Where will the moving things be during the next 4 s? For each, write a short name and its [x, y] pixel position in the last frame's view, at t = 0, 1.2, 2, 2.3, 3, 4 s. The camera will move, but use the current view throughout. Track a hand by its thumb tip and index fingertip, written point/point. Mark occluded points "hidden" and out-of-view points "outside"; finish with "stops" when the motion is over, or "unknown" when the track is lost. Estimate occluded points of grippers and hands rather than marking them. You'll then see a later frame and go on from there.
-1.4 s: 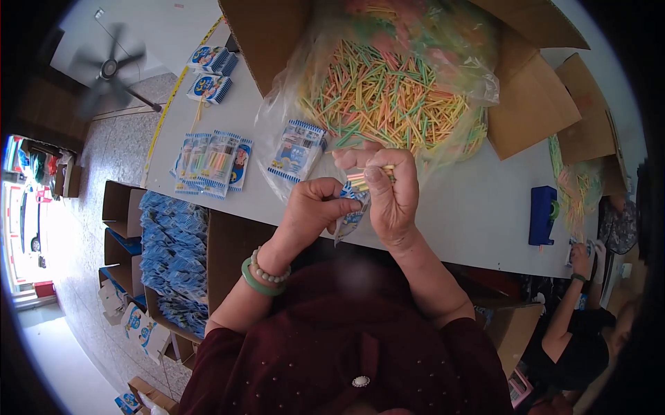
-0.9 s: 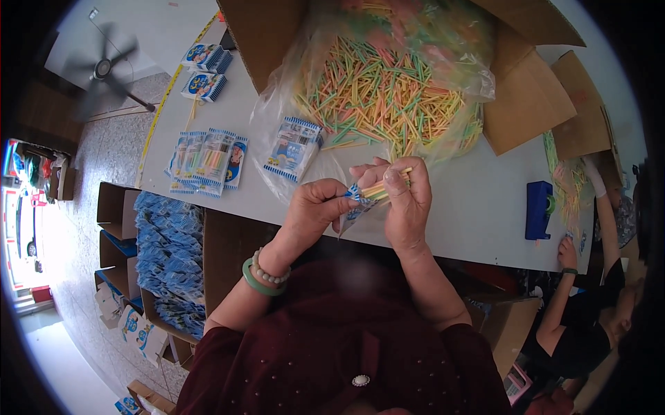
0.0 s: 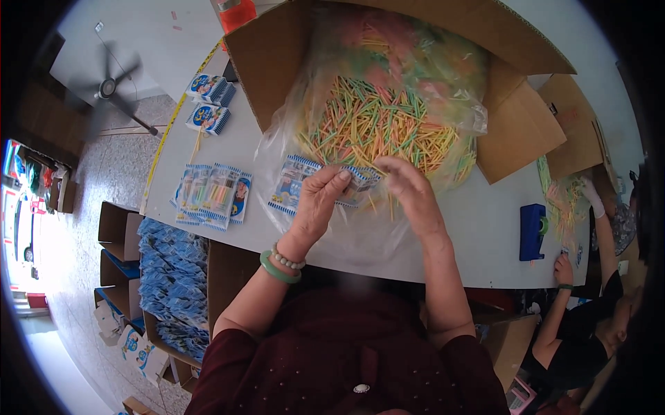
blue and clear candy packet: [354, 185] [232, 186] [233, 208] stops
blue and clear candy packet: [293, 185] [293, 185] [290, 175] [280, 162] [315, 204] [319, 210]
left hand: [346, 172]/[354, 181] [245, 180]/[235, 171] [275, 175]/[271, 180] [272, 176]/[271, 168] [319, 206]/[323, 190] [324, 205]/[303, 218]
right hand: [387, 177]/[380, 158] [356, 207]/[353, 200] [432, 120]/[430, 109] [434, 122]/[433, 113] [364, 194]/[363, 185] [373, 188]/[373, 188]

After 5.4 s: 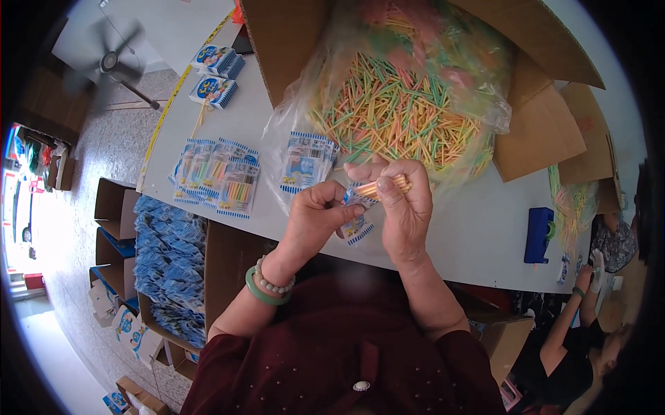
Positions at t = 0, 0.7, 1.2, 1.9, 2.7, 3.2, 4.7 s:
blue and clear candy packet: [356, 213] [359, 192] [336, 198] [227, 169] [234, 178] stops
blue and clear candy packet: [308, 162] [308, 162] [308, 162] [308, 162] [308, 162] [308, 162] [321, 161]
left hand: [361, 209]/[347, 212] [355, 201]/[366, 191] [337, 202]/[341, 182] [230, 154]/[218, 138] [352, 223]/[359, 220] [338, 197]/[328, 163] [317, 190]/[315, 172]
right hand: [387, 178]/[385, 172] [375, 204]/[370, 176] [356, 202]/[352, 195] [389, 193]/[385, 184] [377, 150]/[366, 124] [377, 137]/[377, 132] [414, 128]/[411, 126]

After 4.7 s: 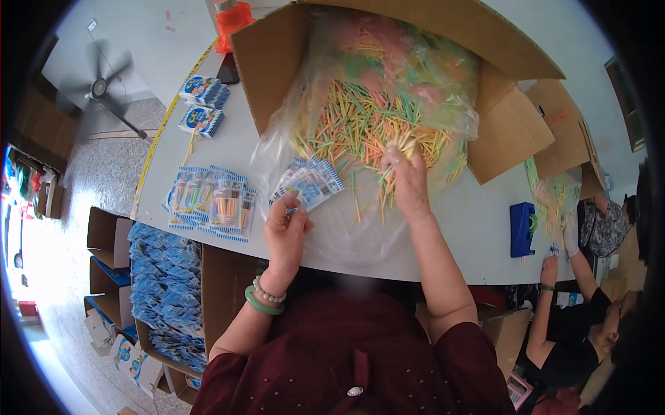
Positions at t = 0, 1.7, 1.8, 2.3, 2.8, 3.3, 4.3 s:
blue and clear candy packet: [306, 184] [293, 184] [293, 184] [293, 184] [293, 184] [292, 179] [288, 177]
bunch of pastel candy sticks: [400, 151] [364, 157] [363, 159] [358, 171] [354, 185] [349, 199] [360, 196]
left hand: [304, 211]/[301, 195] [325, 207]/[327, 201] [326, 205]/[329, 200] [352, 185]/[348, 165] [354, 201]/[352, 173] [296, 181]/[273, 163] [273, 181]/[275, 176]
right hand: [390, 146]/[386, 145] [351, 167]/[350, 154] [350, 168]/[350, 155] [333, 187]/[338, 181] [335, 191]/[338, 185] [335, 199]/[337, 184] [342, 196]/[346, 191]

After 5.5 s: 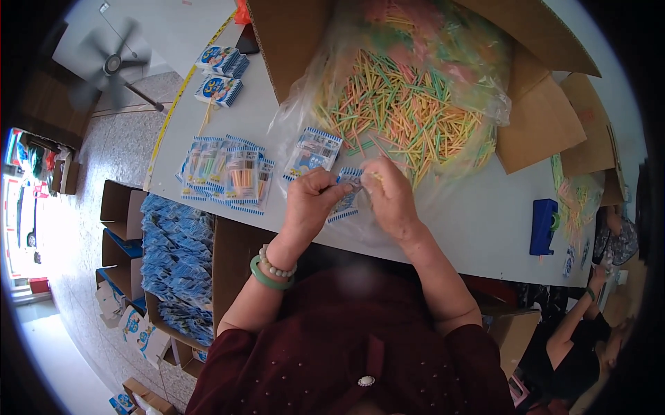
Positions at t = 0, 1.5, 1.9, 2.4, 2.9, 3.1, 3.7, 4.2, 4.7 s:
blue and clear candy packet: [346, 193] [372, 210] [373, 208] [373, 183] [371, 178] [370, 178] [356, 189] [218, 164] [216, 161]
bunch of pastel candy sticks: [376, 178] [400, 188] [401, 187] [385, 167] hidden hidden hidden hidden hidden
left hand: [347, 188]/[330, 196] [374, 209]/[369, 213] [374, 205]/[371, 208] [369, 175]/[373, 170] [359, 171]/[371, 163] [359, 176]/[368, 165] [348, 185]/[352, 183] [220, 147]/[215, 132] [353, 225]/[362, 224]
right hand: [366, 176]/[371, 173] [403, 179]/[398, 181] [390, 183]/[384, 188] [381, 164]/[368, 147] [386, 180]/[382, 166] [382, 180]/[379, 171] [370, 194]/[368, 190] [409, 179]/[407, 171] [381, 188]/[379, 184]

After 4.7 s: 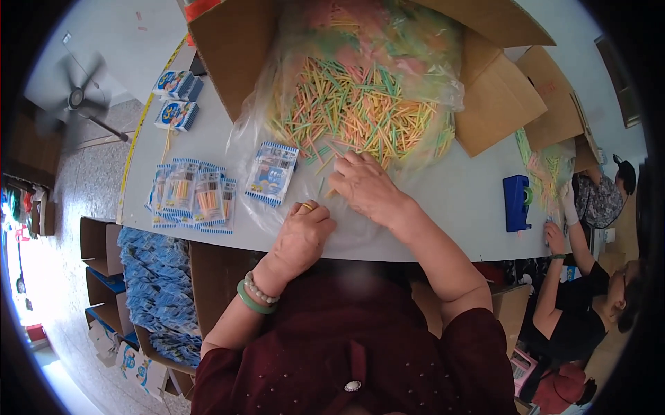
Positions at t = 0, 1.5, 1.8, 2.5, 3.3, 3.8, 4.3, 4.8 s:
blue and clear candy packet: [272, 172] [272, 172] [272, 172] [272, 172] [272, 172] [271, 168] [258, 165] [317, 188]
bunch of pastel candy sticks: hidden [390, 118] [403, 108] [328, 165] [333, 177] [328, 182] [349, 176] [349, 176]
left hand: [322, 231]/[330, 229] [324, 229]/[329, 227] [322, 229]/[329, 227] [336, 173]/[326, 144] [314, 182]/[310, 161] [270, 165]/[251, 161] [247, 152]/[245, 157] [312, 183]/[315, 177]
right hand: [344, 191]/[341, 188] [385, 125]/[394, 108] [396, 111]/[407, 97] [320, 171]/[319, 160] [318, 179]/[323, 168] [323, 178]/[325, 172] [347, 153]/[338, 149] [331, 174]/[332, 175]

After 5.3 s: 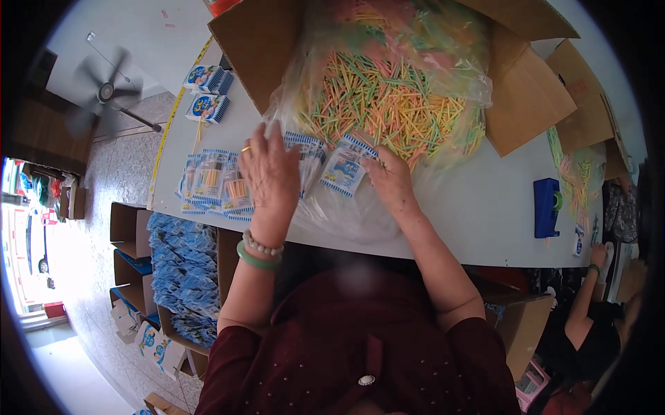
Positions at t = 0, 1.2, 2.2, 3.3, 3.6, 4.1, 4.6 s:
blue and clear candy packet: [348, 164] [348, 189] [366, 201] [363, 185] [259, 173] [211, 179] [211, 179]
bunch of pastel candy sticks: [380, 165] [398, 169] [381, 184] hidden hidden hidden hidden
left hand: [289, 149]/[272, 128] [348, 190]/[329, 198] [366, 201]/[362, 202] [356, 189]/[356, 184] [263, 183]/[258, 174] [309, 179]/[308, 172] [347, 195]/[347, 191]
right hand: [362, 157]/[362, 156] [414, 141]/[406, 142] [383, 168]/[378, 173] [370, 190]/[365, 187] [336, 208]/[330, 204] [413, 144]/[402, 131] [377, 127]/[364, 118]

